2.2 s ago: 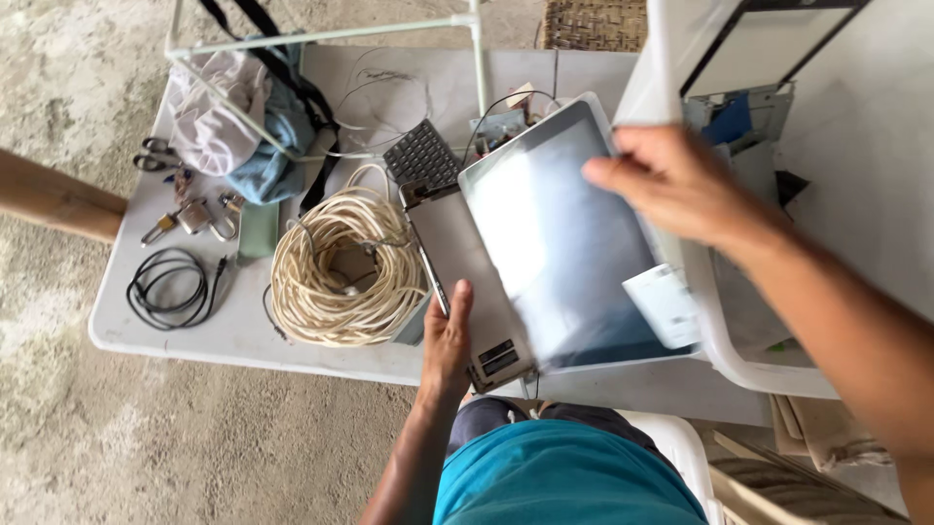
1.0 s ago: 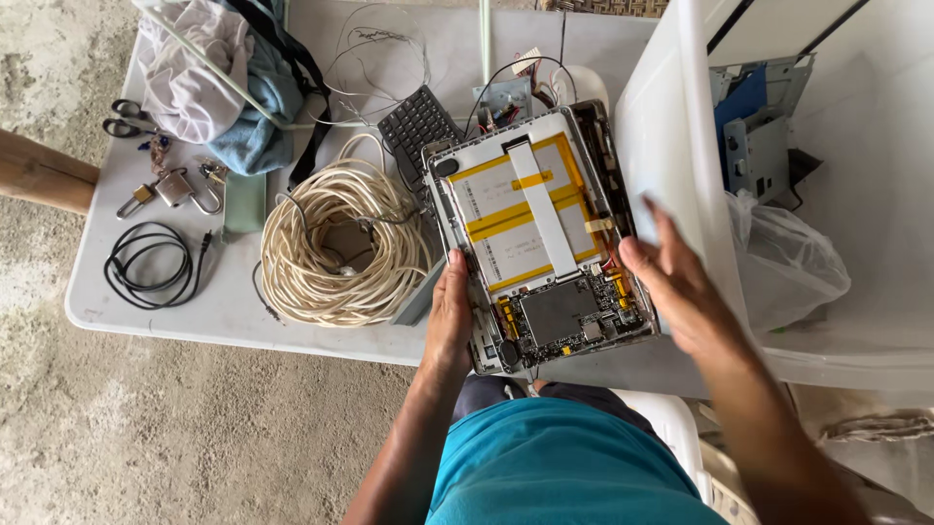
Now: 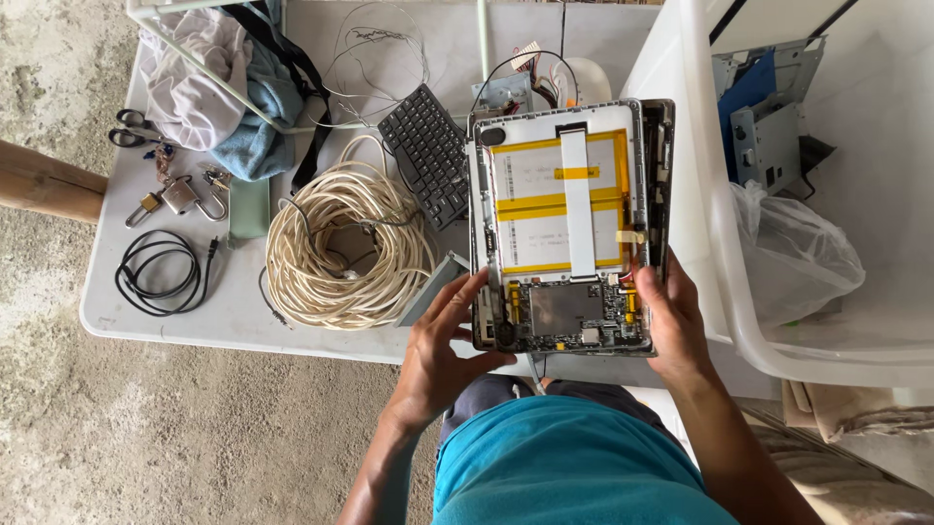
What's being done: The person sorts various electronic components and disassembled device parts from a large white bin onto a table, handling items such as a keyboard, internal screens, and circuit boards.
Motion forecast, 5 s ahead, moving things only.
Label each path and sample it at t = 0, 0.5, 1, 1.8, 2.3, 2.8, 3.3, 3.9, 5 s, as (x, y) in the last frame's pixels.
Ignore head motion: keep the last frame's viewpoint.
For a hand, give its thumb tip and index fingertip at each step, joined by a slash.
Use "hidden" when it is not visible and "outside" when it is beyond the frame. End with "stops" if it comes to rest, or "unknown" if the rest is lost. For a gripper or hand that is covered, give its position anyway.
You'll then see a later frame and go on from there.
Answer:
opened tablet with yellow-taped battery: (569, 229) (561, 229) (627, 172) (622, 167) (621, 172) (620, 184) stops
perforated grey metal cover: (765, 146) (765, 146) (765, 146) (765, 146) (765, 146) (776, 143) (834, 94) (732, 184) (455, 285)
left hand: (512, 361)/(486, 265) (500, 351)/(478, 275) (559, 293)/(546, 233) (608, 219)/(622, 203) (622, 215)/(608, 201) (656, 181)/(653, 155) (619, 181)/(618, 163) (587, 179)/(592, 155) (432, 304)/(431, 300)
right hand: (642, 273)/(632, 245) (601, 297)/(615, 260) (643, 242)/(673, 212) (622, 209)/(653, 188) (679, 223)/(670, 169) (739, 142)/(757, 106) (851, 114)/(856, 78) (773, 270)/(776, 250) (445, 345)/(445, 348)

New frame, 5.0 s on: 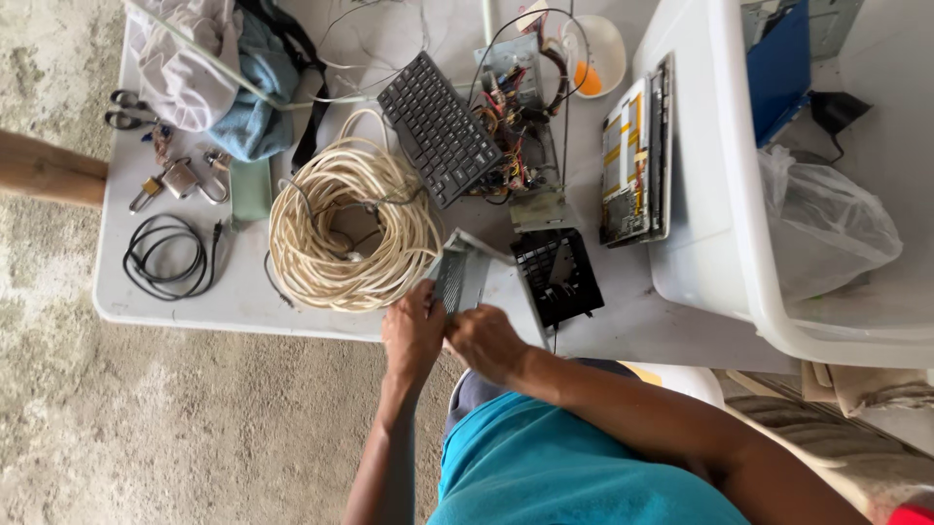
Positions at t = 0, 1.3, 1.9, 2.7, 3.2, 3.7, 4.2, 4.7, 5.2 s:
translucent plastic bag: (825, 226) (933, 194) outside outside outside outside outside stops
silver laptop keyboard deck: hidden (862, 143) outside outside (760, 10) (539, 47) (463, 123) (475, 309) (453, 282)
left hand: (439, 298)/(439, 292) (800, 165)/(830, 95) outside (922, 65)/outside (701, 44)/(723, 39) (634, 96)/(723, 104) (486, 147)/(527, 134) (308, 338)/(331, 295) (440, 316)/(425, 305)
right hand: (454, 339)/(455, 341) outside outside outside outside unknown

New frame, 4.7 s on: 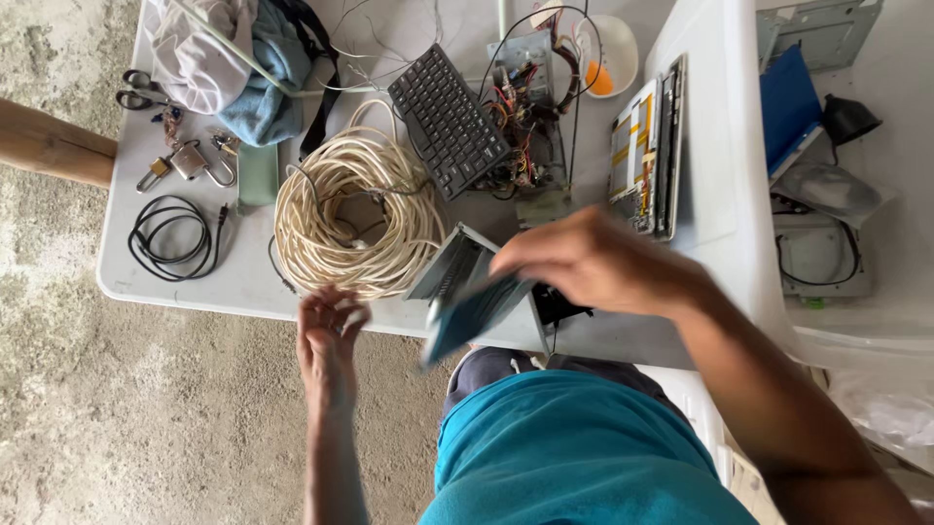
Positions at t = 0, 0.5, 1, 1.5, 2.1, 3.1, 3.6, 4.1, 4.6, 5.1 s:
silver laptop keyboard deck: (474, 309) (453, 282) (446, 281) (431, 290) stops
blue laptop base with metal lining: (790, 105) (790, 105) (790, 105) (739, 130) (859, 90) (695, 119) (565, 182) (513, 209) (423, 203) (442, 222)
glossy blue laptop lid: (751, 226) (751, 226) (751, 226) (751, 226) (751, 226) (817, 151) (855, 108) (832, 110) (505, 226) (484, 250)
left hand: (309, 330)/(333, 289) (440, 314)/(425, 304) (441, 290)/(390, 263) (685, 200)/(682, 167) (685, 166)/(683, 142) (636, 176)/(625, 143) (524, 240)/(514, 207) (481, 257)/(471, 236) (453, 267)/(460, 241) (437, 276)/(462, 256)
right hand: (521, 275)/(498, 274) (476, 259)/(446, 257) (685, 250)/(670, 238) (746, 131)/(726, 83) (913, 81)/(912, 68) (702, 253)/(691, 234) (876, 135)/(881, 103) outside (590, 228)/(581, 177) (557, 247)/(561, 176)

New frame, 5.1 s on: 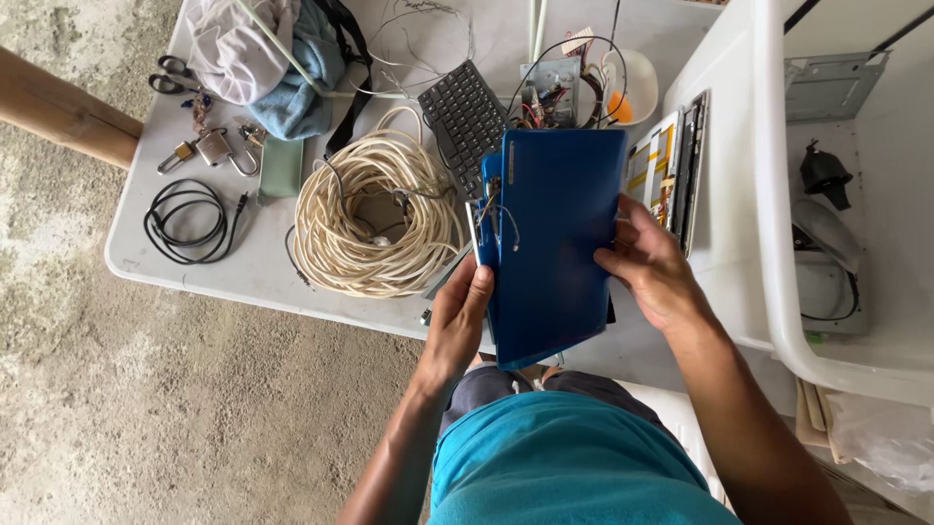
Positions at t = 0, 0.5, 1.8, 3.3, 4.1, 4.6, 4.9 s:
silver laptop keyboard deck: (442, 292) (442, 292) (442, 292) (442, 292) (476, 271) (449, 259) (557, 156)
blue laptop base with metal lining: (490, 219) (384, 313) (428, 301) (515, 352) (671, 163) (680, 154) (685, 150)
glossy blue laptop lid: (555, 241) (458, 286) (475, 287) (581, 303) (646, 168) (650, 171) (651, 184)
left hand: (487, 267)/(508, 252) (459, 346)/(438, 312) (476, 329)/(435, 313) (469, 301)/(463, 291) (466, 278)/(447, 260) (405, 256)/(397, 262) (528, 162)/(514, 156)
right hand: (597, 255)/(606, 190) (517, 277)/(509, 249) (508, 259)/(509, 234) (667, 320)/(654, 287) (655, 174)/(666, 153) (665, 151)/(712, 100) (679, 168)/(730, 103)

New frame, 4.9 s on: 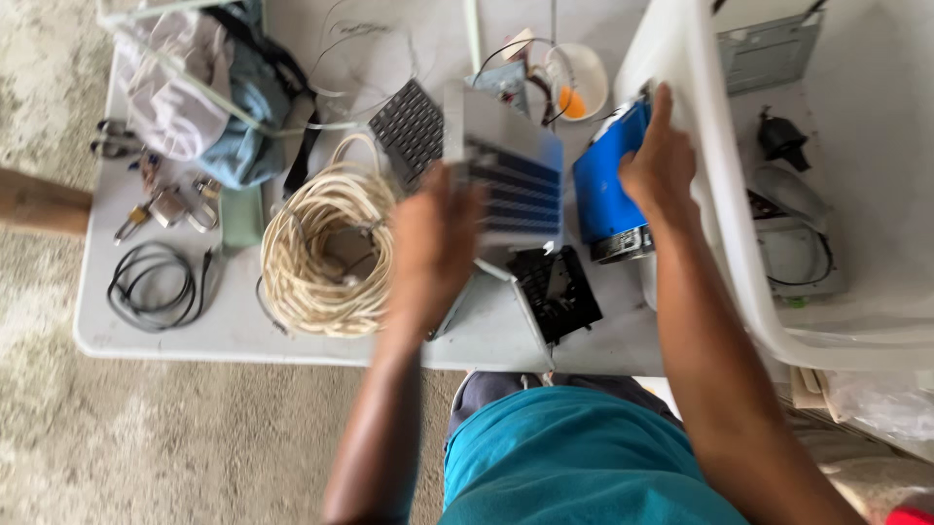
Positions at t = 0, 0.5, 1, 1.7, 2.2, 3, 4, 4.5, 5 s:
silver laptop keyboard deck: (504, 175) (606, 128) (617, 130) (614, 159) stops
glossy blue laptop lid: (610, 178) (633, 144) (673, 164) stops
long grey metal chassis panel: (768, 52) (768, 52) (768, 52) (701, 65) (720, 56) (843, 53) (475, 226) (446, 221) (435, 237)
black and white drive cage: hidden hidden (714, 131) (714, 131) (714, 131) (714, 131) (714, 131) (714, 131) (659, 157)
left hand: (474, 187)/(461, 182) (631, 149)/(603, 161) (633, 140)/(603, 138) (735, 122)/(751, 96) (733, 115)/(750, 96) (685, 50)/(667, 36) (475, 219)/(469, 208) (456, 202)/(419, 181) (443, 205)/(411, 176)
right hand: (635, 156)/(672, 85) (639, 164)/(676, 113) (682, 246)/(673, 197) (680, 68)/(706, 55) (712, 72)/(720, 79) outside (555, 317)/(535, 272) (803, 98)/(791, 88) (692, 156)/(694, 155)

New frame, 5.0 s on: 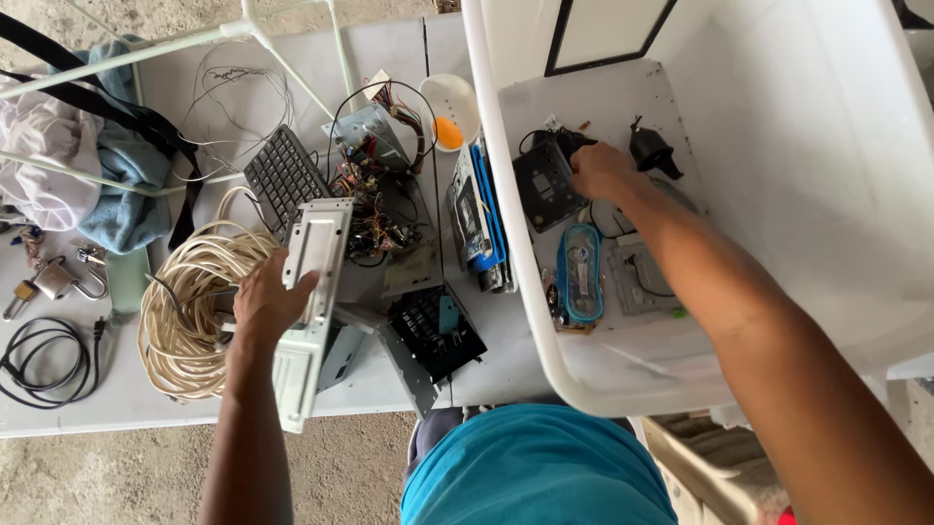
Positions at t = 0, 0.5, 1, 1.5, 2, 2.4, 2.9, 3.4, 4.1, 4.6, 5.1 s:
black and white drive cage: (547, 184) (572, 90) (390, 227) (434, 260) (413, 260) (394, 280) stops
black power adapter with wrapped cord: (569, 143) (569, 143) (569, 143) (565, 152) (612, 103) (528, 199) (386, 218) (338, 179) (407, 203) (410, 189) (408, 201)
black rubber air blower: (652, 150) (652, 150) (652, 150) (652, 150) (652, 150) (652, 150) (652, 150) (652, 150) (652, 150) (626, 119) (591, 71)
left hand: (316, 271)/(283, 245) (513, 195)/(489, 133) (381, 235)/(383, 249) (445, 289)/(420, 253) (436, 284)/(403, 244) (544, 226)/(518, 126) (319, 254)/(343, 171) (309, 186)/(332, 182) (429, 219)/(396, 197) (424, 203)/(396, 175) (567, 135)/(515, 68)
right hand: (577, 180)/(581, 177) (621, 95)/(610, 95) (593, 136)/(602, 112) (577, 184)/(572, 138) (626, 144)/(616, 80) (580, 197)/(532, 112) (541, 265)/(528, 260) (396, 211)/(363, 189) (678, 127)/(683, 115) (635, 125)/(638, 110) (645, 65)/(589, 57)

